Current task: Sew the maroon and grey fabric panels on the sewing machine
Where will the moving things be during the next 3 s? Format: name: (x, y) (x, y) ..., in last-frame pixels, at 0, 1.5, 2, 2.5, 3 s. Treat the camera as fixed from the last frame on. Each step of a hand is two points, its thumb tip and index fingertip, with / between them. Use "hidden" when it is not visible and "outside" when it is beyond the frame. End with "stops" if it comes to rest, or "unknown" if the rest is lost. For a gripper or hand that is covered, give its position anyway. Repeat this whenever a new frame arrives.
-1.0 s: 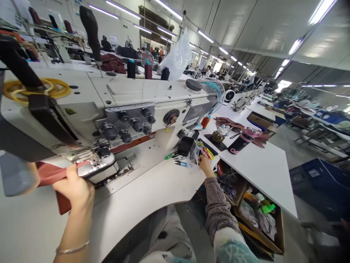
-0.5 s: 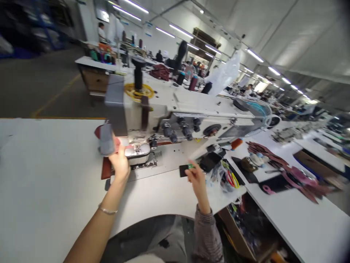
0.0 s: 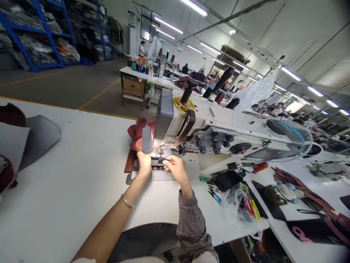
maroon fabric piece: (138, 139) (140, 129) (156, 141) stops
maroon panel with grey backing: (11, 131) outside outside outside outside
curved grey and maroon panel: hidden hidden hidden (119, 217) (127, 228)
left hand: (151, 145)/(148, 142) (40, 148)/(6, 137) (72, 161)/(85, 158) (115, 246)/(107, 261) (106, 194)/(113, 189)
right hand: (163, 160)/(164, 160) (175, 145)/(168, 147) (172, 179)/(168, 179) (146, 183)/(151, 170) (151, 203)/(153, 208)

